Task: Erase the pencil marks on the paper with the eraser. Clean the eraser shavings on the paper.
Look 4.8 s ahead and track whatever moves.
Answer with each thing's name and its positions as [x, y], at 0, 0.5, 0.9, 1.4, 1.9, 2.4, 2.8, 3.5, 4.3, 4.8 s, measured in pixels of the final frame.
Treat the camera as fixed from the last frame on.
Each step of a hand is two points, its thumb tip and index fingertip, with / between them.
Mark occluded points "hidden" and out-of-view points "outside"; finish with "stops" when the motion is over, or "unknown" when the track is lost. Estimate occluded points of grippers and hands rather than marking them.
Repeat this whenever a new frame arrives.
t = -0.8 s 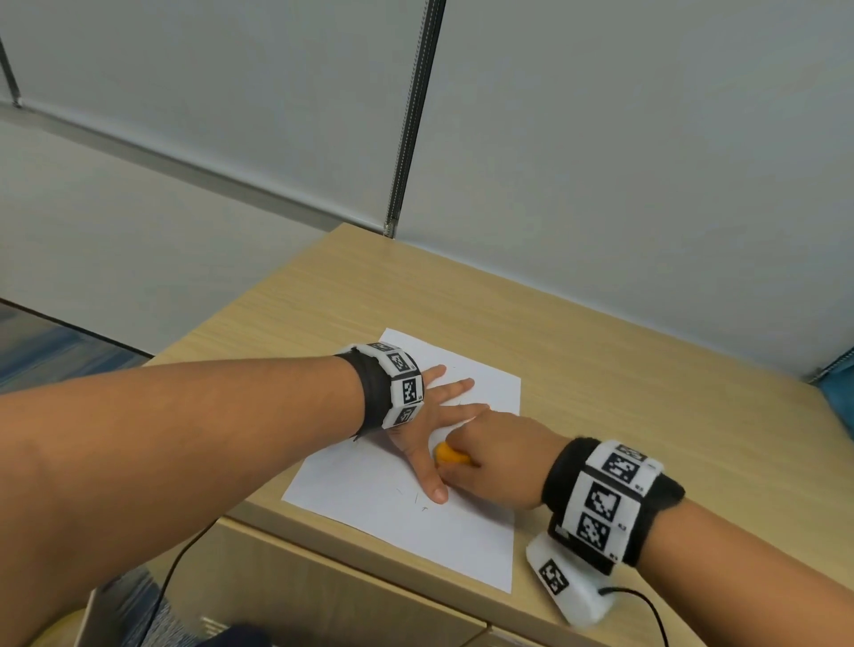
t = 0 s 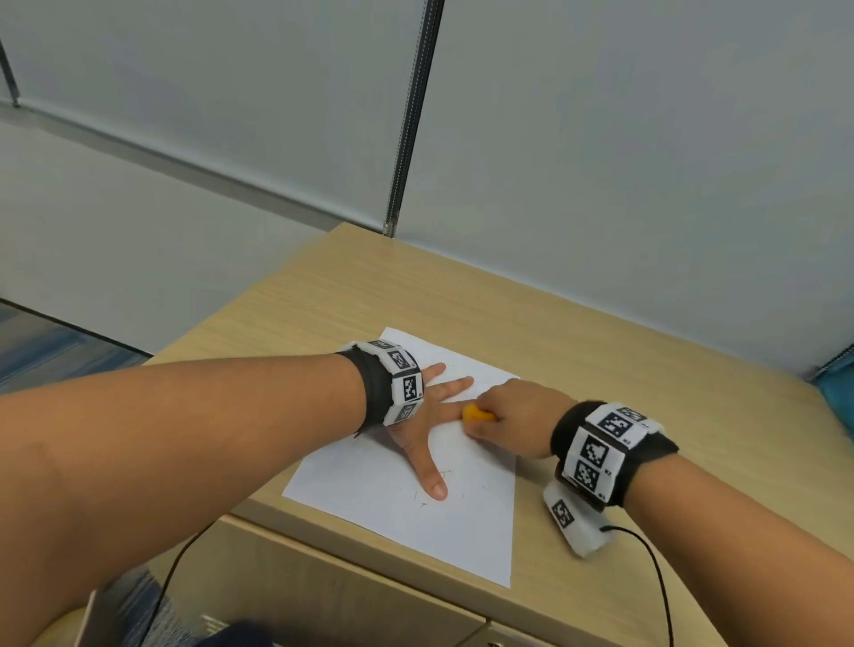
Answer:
white sheet of paper: [415, 464] [416, 461] [415, 469] [418, 473] [422, 475] [424, 464] [430, 485] [427, 488] [459, 504] [444, 538]
orange eraser: [476, 414] [474, 413] [514, 409] [452, 425] [472, 396] [529, 418] [519, 428] [483, 416] [592, 498] [608, 511]
left hand: [434, 492]/[479, 400] [433, 491]/[477, 402] [420, 500]/[488, 399] [399, 477]/[463, 391] [397, 478]/[459, 392] [399, 479]/[461, 392] [416, 475]/[450, 414] [399, 496]/[457, 403] [417, 472]/[408, 418] [309, 542]/[330, 467]
right hand: [462, 422]/[489, 436] [463, 420]/[492, 434] [500, 416]/[525, 438] [438, 436]/[474, 448] [459, 400]/[493, 420] [521, 419]/[541, 444] [510, 429]/[532, 449] [476, 411]/[508, 439] [583, 486]/[576, 484] [529, 591]/[549, 564]

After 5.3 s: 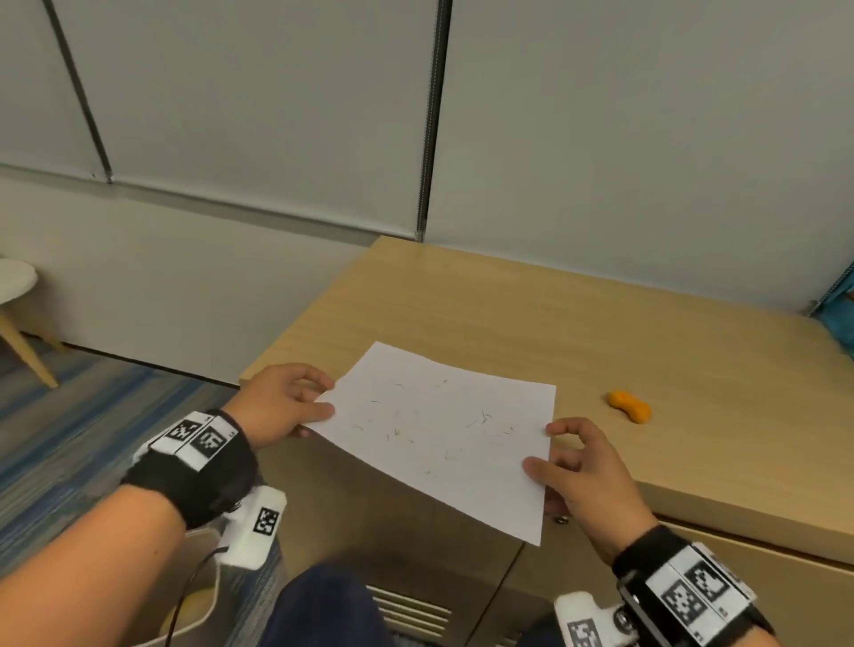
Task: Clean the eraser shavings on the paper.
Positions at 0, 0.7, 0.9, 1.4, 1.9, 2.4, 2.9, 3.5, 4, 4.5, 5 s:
white sheet of paper: [444, 430] [178, 503] [179, 543] [196, 550] [167, 568] [173, 577] [174, 568] [191, 548] [190, 540] [199, 550] [209, 452]
left hand: [332, 410]/[333, 392] [20, 587]/[55, 545] [53, 610]/[71, 583] [163, 561]/[167, 547] [197, 552]/[203, 538] [185, 556]/[189, 539] [183, 558]/[178, 550] [184, 558]/[180, 546] [163, 560]/[178, 581] [139, 591]/[145, 592] [88, 456]/[100, 464]
right hand: [530, 460]/[544, 432] [272, 508]/[256, 493] [252, 531]/[237, 529] [239, 551]/[225, 550] [216, 562]/[206, 559] [219, 564]/[203, 562] [217, 558]/[200, 561] [224, 542]/[207, 550] [226, 512]/[207, 527] [242, 505]/[238, 528] [297, 407]/[277, 414]

